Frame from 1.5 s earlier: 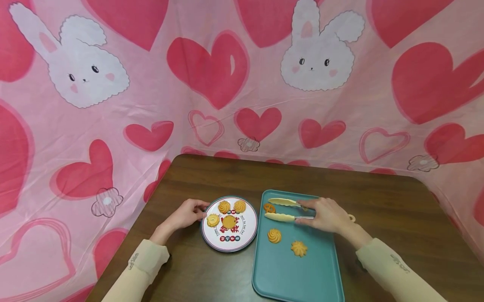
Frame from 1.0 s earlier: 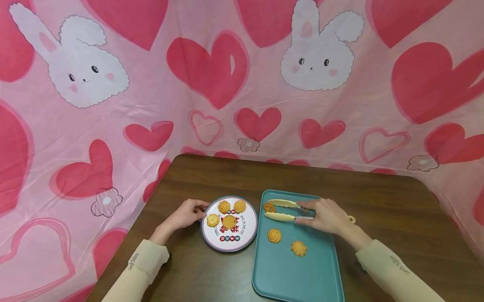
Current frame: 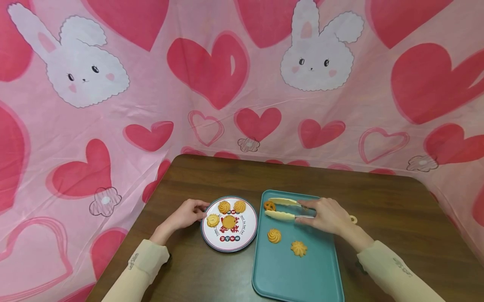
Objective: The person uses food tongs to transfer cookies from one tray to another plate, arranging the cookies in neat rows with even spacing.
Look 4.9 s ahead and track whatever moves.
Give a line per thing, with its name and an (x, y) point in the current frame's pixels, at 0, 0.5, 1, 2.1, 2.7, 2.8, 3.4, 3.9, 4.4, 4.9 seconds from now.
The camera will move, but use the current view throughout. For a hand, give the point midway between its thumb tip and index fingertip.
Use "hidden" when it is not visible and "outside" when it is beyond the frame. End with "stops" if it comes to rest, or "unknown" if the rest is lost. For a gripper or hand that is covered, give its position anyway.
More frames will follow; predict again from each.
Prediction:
yellow-tipped metal food tongs: (297, 210) (290, 209) (280, 214) (272, 218) (272, 218) (272, 218) (273, 218) (292, 218) (305, 233) (308, 238)
brown pretzel-shaped cookie: (270, 206) (261, 205) (252, 213) (247, 219) stops
right hand: (298, 214) (290, 212) (279, 217) (271, 222) (271, 222) (271, 222) (273, 222) (291, 223) (304, 237) (307, 242)

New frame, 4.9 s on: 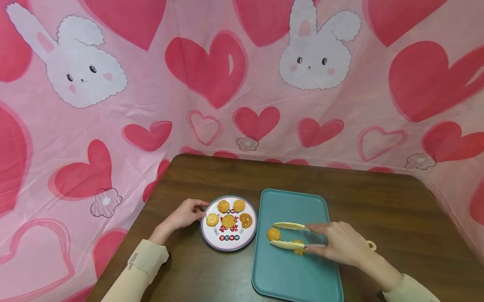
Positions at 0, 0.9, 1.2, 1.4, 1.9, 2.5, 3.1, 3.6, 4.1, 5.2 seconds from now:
yellow-tipped metal food tongs: (307, 237) (306, 237) (305, 235) (301, 232) (281, 226) (256, 226) (248, 231) (246, 233) (246, 233) (277, 222)
round swirl butter cookie: (274, 234) (273, 234) (272, 233) (268, 230) (248, 226) (225, 230) (218, 235) stops
right hand: (306, 241) (306, 241) (304, 240) (301, 237) (280, 230) (254, 231) (246, 235) (245, 237) (244, 237) (276, 226)

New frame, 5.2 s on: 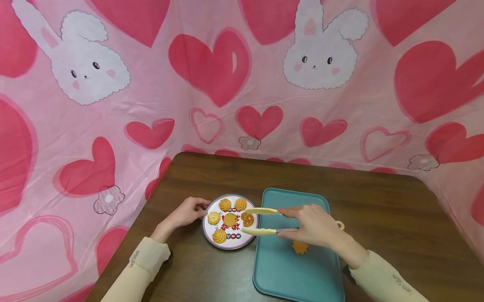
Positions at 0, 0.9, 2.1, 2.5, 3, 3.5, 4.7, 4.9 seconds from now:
yellow-tipped metal food tongs: (280, 221) (337, 251) (336, 254) (326, 245) (301, 230) (280, 227) (266, 230) (267, 230)
flower-shaped ridged butter cookie: (300, 247) (300, 247) (298, 246) (290, 238) (266, 228) (248, 227) (238, 235) (237, 236)
right hand: (278, 226) (336, 256) (336, 259) (327, 250) (301, 236) (278, 231) (265, 233) (265, 234)

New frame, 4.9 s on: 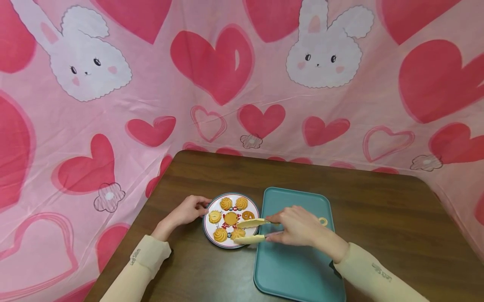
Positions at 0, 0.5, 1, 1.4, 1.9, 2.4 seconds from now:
yellow-tipped metal food tongs: (268, 229) (269, 228) (298, 206) (341, 198) (364, 217) (367, 225)
right hand: (266, 233) (268, 231) (298, 210) (344, 201) (369, 221) (374, 230)

